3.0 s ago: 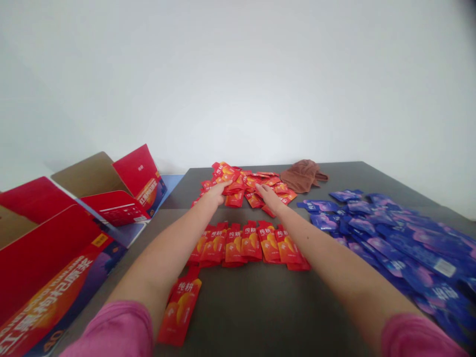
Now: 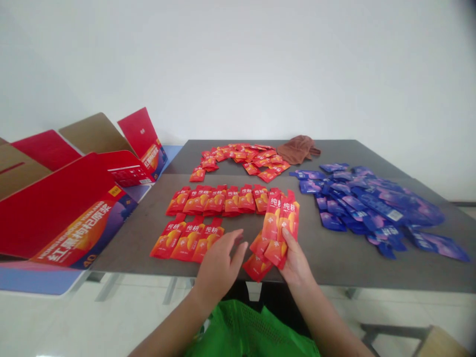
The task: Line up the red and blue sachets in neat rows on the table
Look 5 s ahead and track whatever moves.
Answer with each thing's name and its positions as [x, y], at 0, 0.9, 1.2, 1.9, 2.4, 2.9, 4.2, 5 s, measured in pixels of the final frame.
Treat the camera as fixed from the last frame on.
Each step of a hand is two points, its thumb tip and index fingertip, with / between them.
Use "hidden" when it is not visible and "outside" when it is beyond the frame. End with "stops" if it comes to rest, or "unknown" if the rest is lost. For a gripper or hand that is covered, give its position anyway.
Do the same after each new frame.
bunch of red sachets: [275, 234] [308, 221] [297, 225] [285, 230] [303, 223] [287, 228] [301, 232] [289, 235]
red sachet: hidden [238, 245] [227, 242] stops
red sachet: hidden hidden [282, 235] [266, 244] [247, 246] [252, 244] [250, 243] [247, 242]
red sachet: hidden hidden hidden hidden hidden [282, 256] [268, 252] [267, 248]
red sachet: hidden hidden hidden hidden hidden hidden [293, 223] [276, 228]
left hand: [244, 247]/[244, 233] [232, 250]/[232, 243] [222, 248]/[216, 233] [266, 251]/[267, 250] [242, 257]/[235, 248] [257, 253]/[261, 247] [251, 260]/[254, 247] [271, 248]/[269, 252]
right hand: [281, 228]/[276, 225] [311, 218]/[304, 214] [301, 223]/[296, 218] [289, 227]/[282, 226] [304, 223]/[300, 222] [290, 230]/[284, 227] [304, 233]/[299, 229] [292, 236]/[284, 229]

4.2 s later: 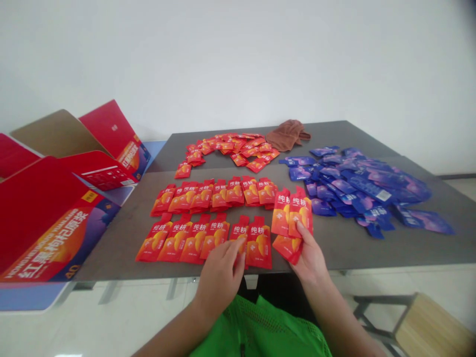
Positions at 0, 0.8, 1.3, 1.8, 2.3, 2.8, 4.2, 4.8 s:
bunch of red sachets: [291, 222] [278, 226] [326, 226] [295, 236] [272, 262] [201, 247] hidden hidden
red sachet: [282, 213] [264, 221] [280, 239] [274, 237] stops
red sachet: hidden hidden hidden [293, 216] [203, 238] [154, 243] [165, 240] [156, 241]
red sachet: hidden hidden hidden hidden [272, 263] [206, 246] [218, 241] [216, 237]
left hand: [241, 255]/[244, 241] [258, 242]/[258, 246] [272, 246]/[270, 259] [267, 234]/[269, 230] [190, 231]/[195, 226] [150, 230]/[156, 233] [168, 259]/[170, 239] [165, 260]/[166, 242]
right hand: [293, 222]/[289, 218] [281, 227]/[273, 221] [328, 220]/[323, 212] [294, 234]/[288, 225] [272, 240]/[262, 240] [197, 225]/[202, 219] [259, 255]/[259, 238] [200, 273]/[197, 251]

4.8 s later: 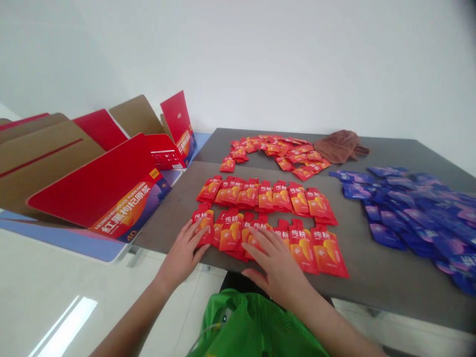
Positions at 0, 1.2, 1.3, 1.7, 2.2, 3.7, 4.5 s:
red sachet: [231, 231] [219, 229] [218, 229] [219, 227] [221, 226] [217, 233] [217, 233]
left hand: [208, 245]/[209, 228] [196, 247]/[201, 231] [195, 249]/[200, 232] [196, 246]/[201, 230] [196, 246]/[201, 230] [195, 245]/[201, 229] [197, 250]/[199, 229]
right hand: [246, 268]/[243, 245] [217, 255]/[218, 239] [214, 257]/[215, 240] [210, 263]/[209, 250] [208, 261]/[213, 237] [247, 237]/[240, 225] [216, 260]/[214, 251]

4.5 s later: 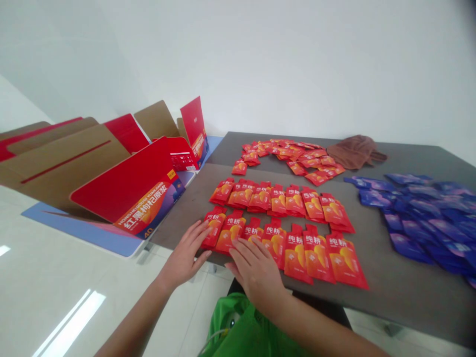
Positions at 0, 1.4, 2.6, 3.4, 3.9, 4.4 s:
red sachet: [239, 168] [233, 178] hidden hidden [226, 191] [226, 191]
red sachet: hidden [260, 157] [260, 157] [248, 159] [282, 191] [299, 241]
left hand: [210, 250]/[212, 229] [238, 189]/[235, 187] [244, 179]/[241, 165] [258, 150]/[255, 152] [289, 201]/[280, 194] [286, 236]/[283, 231]
right hand: [229, 261]/[228, 252] [382, 273]/[374, 265] [378, 274]/[371, 264] [377, 278]/[373, 268] [346, 256]/[335, 242] [304, 240]/[294, 237]

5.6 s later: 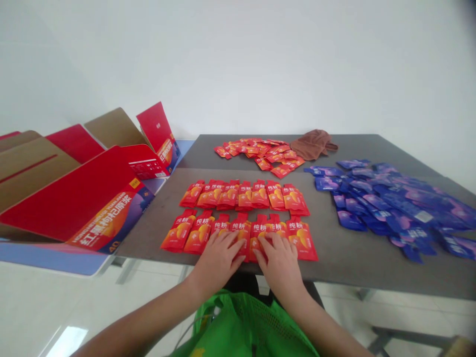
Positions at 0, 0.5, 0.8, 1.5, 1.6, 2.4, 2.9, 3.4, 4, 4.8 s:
red sachet: [179, 231] [179, 231] [179, 231] [179, 231] [179, 231] [179, 231] [179, 231] [179, 231] [179, 231] [185, 213]
red sachet: hidden hidden [263, 162] [263, 163] [260, 165] [261, 238] stops
red sachet: hidden hidden [284, 167] [282, 162] [283, 162] [285, 234] [286, 233] [282, 231] stops
row of overlapping red sachets: [244, 195] [244, 195] [244, 195] [244, 195] [244, 195] [244, 195] [244, 195] [240, 196] [235, 184] [234, 180]
left hand: [243, 256]/[246, 242] [242, 191]/[242, 176] [259, 161]/[256, 163] [267, 163]/[266, 166] [262, 164]/[263, 166] [258, 243]/[251, 245] [232, 212]/[232, 206] [194, 205]/[197, 187] [199, 199]/[204, 184] [187, 217]/[196, 209]
right hand: [259, 249]/[259, 240] [313, 231]/[314, 224] [299, 179]/[297, 180] [280, 151]/[278, 153] [284, 156]/[280, 159] [290, 242]/[296, 250] [299, 228]/[298, 228] [256, 201]/[253, 186] [212, 199]/[209, 186] [227, 186]/[224, 170]

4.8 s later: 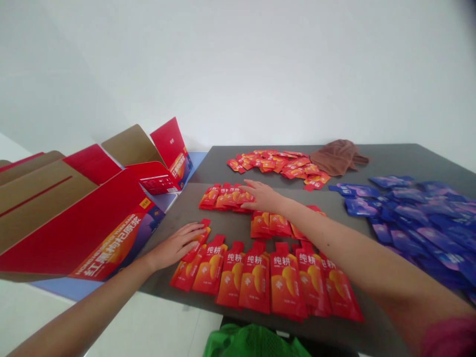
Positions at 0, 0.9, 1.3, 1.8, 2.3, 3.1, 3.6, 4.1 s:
red sachet: [210, 266] [210, 266] [210, 266] hidden hidden [211, 265] [204, 238] [202, 240]
red sachet: [196, 240] hidden hidden hidden hidden [182, 255] stops
red sachet: [255, 281] [255, 281] [255, 281] [255, 281] [255, 281] [256, 268] [254, 231] [254, 240]
red sachet: [286, 281] [286, 281] [286, 281] [286, 281] [286, 281] [284, 268] [278, 236] [279, 239]
row of overlapping red sachets: [249, 198] [261, 197] [259, 196] [260, 198] [258, 197] [265, 200] stops
left hand: [197, 241]/[207, 231] [266, 215]/[275, 206] [282, 222]/[288, 206] [302, 232]/[305, 212] [302, 220]/[305, 212] [206, 295]/[216, 265] [218, 256]/[225, 238] [234, 292]/[243, 263]
right hand: [242, 207]/[239, 188] [283, 216]/[278, 200] [310, 240]/[304, 214] [311, 231]/[305, 210] [311, 223]/[305, 206] [249, 325]/[237, 290] [247, 263]/[238, 250] [272, 315]/[259, 284]

